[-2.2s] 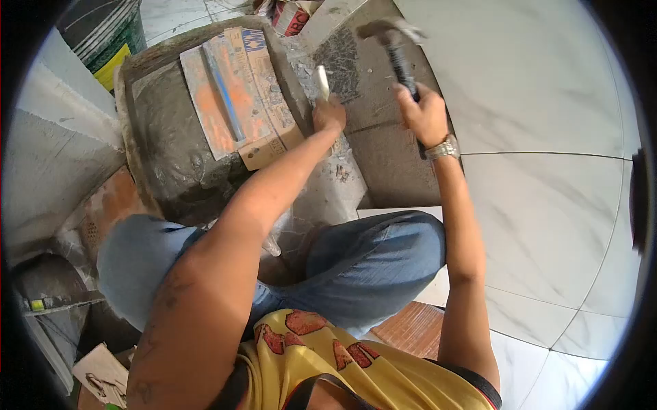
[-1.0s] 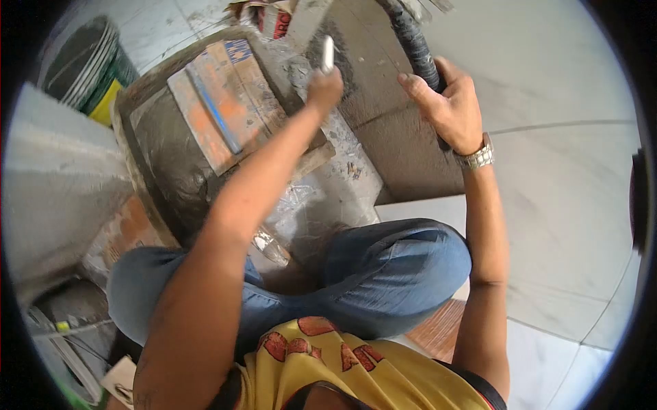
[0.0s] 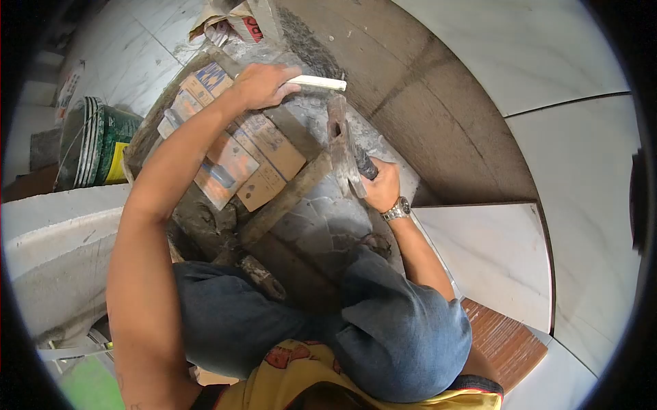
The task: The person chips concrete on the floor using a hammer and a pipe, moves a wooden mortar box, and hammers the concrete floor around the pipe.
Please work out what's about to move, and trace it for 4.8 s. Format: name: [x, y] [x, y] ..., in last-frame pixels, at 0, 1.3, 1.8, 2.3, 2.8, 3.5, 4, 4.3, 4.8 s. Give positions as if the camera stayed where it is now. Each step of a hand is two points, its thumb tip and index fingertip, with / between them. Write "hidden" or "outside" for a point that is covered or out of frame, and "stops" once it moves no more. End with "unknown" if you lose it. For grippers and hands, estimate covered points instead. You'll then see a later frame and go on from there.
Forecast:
claw hammer with black taped handle: [362, 162] [352, 128] [340, 148] [321, 172] [358, 191] [351, 160] [351, 163] [342, 169] [360, 128]
left hand: [297, 87]/[297, 74] [297, 84]/[294, 74] [294, 86]/[290, 75] [296, 85]/[291, 74] [296, 84]/[290, 75] [291, 85]/[284, 76] [293, 83]/[288, 72] [294, 84]/[288, 75] [299, 92]/[292, 82]
right hand: [354, 169]/[362, 171] [366, 152]/[374, 149] [355, 165]/[361, 160] [346, 175]/[349, 168] [354, 167]/[360, 162] [357, 171]/[367, 169] [358, 172]/[367, 176] [358, 174]/[360, 167] [362, 153]/[371, 150]

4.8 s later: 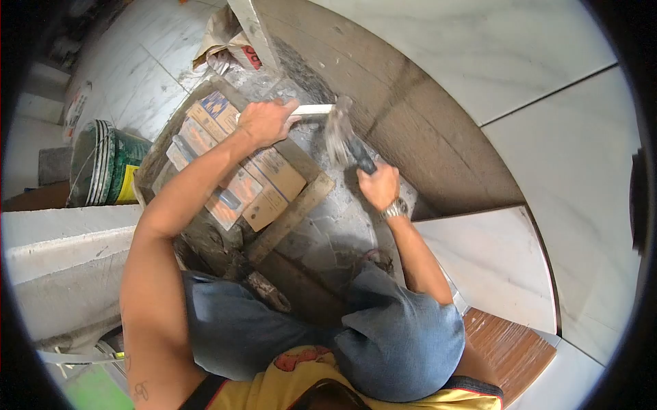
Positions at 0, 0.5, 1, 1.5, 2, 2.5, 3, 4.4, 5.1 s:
claw hammer with black taped handle: [355, 149] [356, 180] [350, 143] [344, 187] [338, 175] [338, 151] [322, 162] [334, 151] [277, 193]
short white pipe with a nail through its end: [289, 111] [287, 105] [284, 103] [284, 105] [284, 101] [283, 99] stops
left hand: [296, 118]/[289, 109] [292, 111]/[286, 103] [290, 111]/[285, 102] [289, 112]/[283, 104] [288, 108]/[284, 99] [290, 106]/[285, 97] [289, 108]/[285, 99] [291, 102]/[285, 94] [288, 102]/[286, 94]
right hand: [358, 173]/[367, 169] [364, 183]/[370, 178] [364, 167]/[375, 166] [357, 192]/[362, 184] [354, 180]/[359, 171] [363, 171]/[370, 170] [347, 177]/[352, 170] [347, 174]/[358, 170] [324, 193]/[334, 183]

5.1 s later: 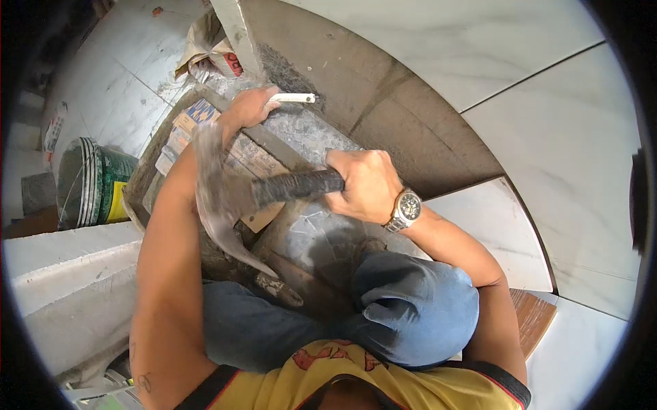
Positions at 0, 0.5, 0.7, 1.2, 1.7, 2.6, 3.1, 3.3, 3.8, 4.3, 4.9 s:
claw hammer with black taped handle: [285, 188] [306, 179] [315, 137] [297, 155] [297, 163] [314, 166] [331, 121] [369, 112] [385, 117] [374, 111] [336, 140]
right hand: [330, 183]/[338, 173] [329, 178]/[331, 163] [339, 162]/[350, 158] [326, 178]/[336, 171] [326, 181]/[334, 173] [326, 192]/[335, 190] [338, 151]/[352, 153] [323, 142]/[333, 149] [334, 133]/[344, 144] [355, 143]/[357, 148] [349, 164]/[360, 161]

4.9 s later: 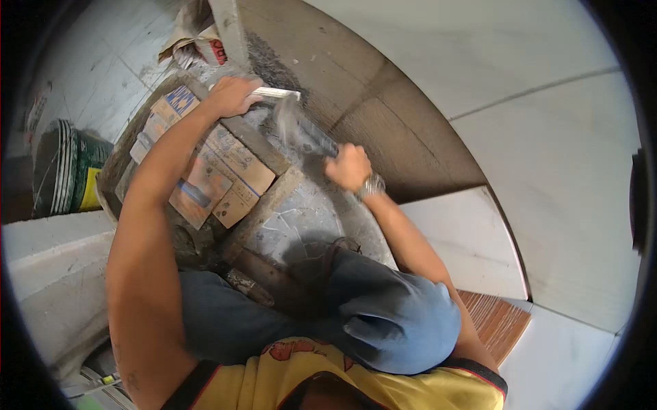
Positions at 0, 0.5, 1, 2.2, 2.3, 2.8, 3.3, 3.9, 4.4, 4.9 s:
claw hammer with black taped handle: [315, 137] [315, 135] [307, 162] [323, 167] [315, 149] [314, 155] [311, 164] [321, 168] [332, 189] [299, 105]
short white pipe with a nail through its end: [257, 91] [255, 91] [255, 94] [258, 95] [257, 96] [259, 95] [258, 94] [251, 91] [254, 112] [303, 126]
left hand: [259, 99]/[255, 91] [259, 100]/[252, 92] [257, 102]/[252, 95] [261, 102]/[254, 95] [263, 102]/[256, 94] [264, 103]/[256, 95] [263, 102]/[255, 95] [258, 98]/[252, 90] [266, 102]/[268, 113] [293, 115]/[306, 117]
right hand: [328, 162]/[339, 160] [330, 161]/[340, 158] [323, 171]/[331, 165] [322, 171]/[334, 167] [329, 168]/[338, 168] [326, 174]/[333, 170] [320, 179]/[327, 178] [327, 177]/[334, 178] [326, 212]/[334, 218] [311, 145]/[342, 163]

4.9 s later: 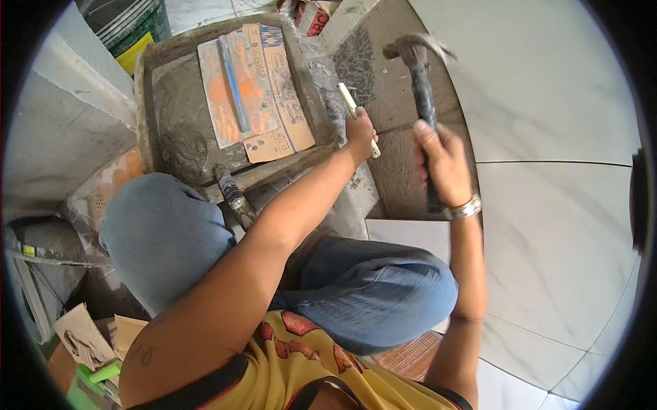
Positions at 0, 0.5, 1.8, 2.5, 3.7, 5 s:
claw hammer with black taped handle: [423, 97] [360, 55] [372, 61] [367, 48] [369, 92] [396, 69]
left hand: [358, 107]/[365, 115] [358, 108]/[355, 117] [362, 115]/[353, 119] [362, 115]/[352, 120] [364, 121]/[352, 118] [362, 130]/[353, 128]
right hand: [419, 123]/[420, 147] [357, 74]/[380, 92] [371, 77]/[395, 97] [364, 65]/[386, 84] [371, 106]/[391, 122] [376, 92]/[391, 106]

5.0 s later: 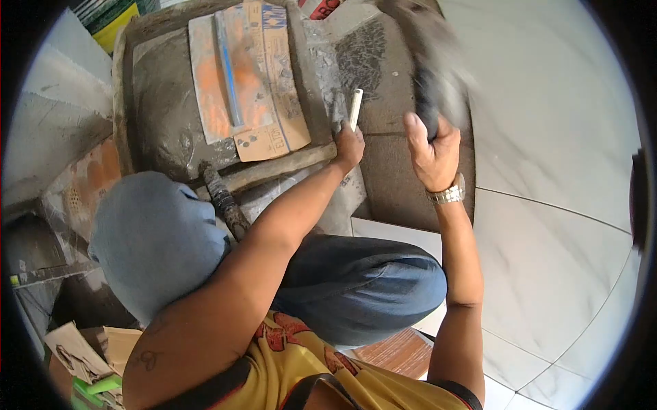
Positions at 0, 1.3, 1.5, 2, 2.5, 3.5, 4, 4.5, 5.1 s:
claw hammer with black taped handle: [426, 92] [353, 179] [345, 179] [349, 165] [341, 156] [345, 143] [340, 146] [339, 145] [335, 149]
short white pipe with a nail through its end: [352, 126] [331, 60] [336, 69] stops
left hand: [359, 128]/[350, 125] [330, 66]/[333, 58] [332, 71]/[332, 67] [328, 68]/[327, 62] stops
right hand: [401, 116]/[410, 128] [349, 192]/[349, 194] [346, 195]/[347, 195] [355, 180]/[356, 179] [355, 171]/[357, 167] [351, 171]/[354, 169] stops

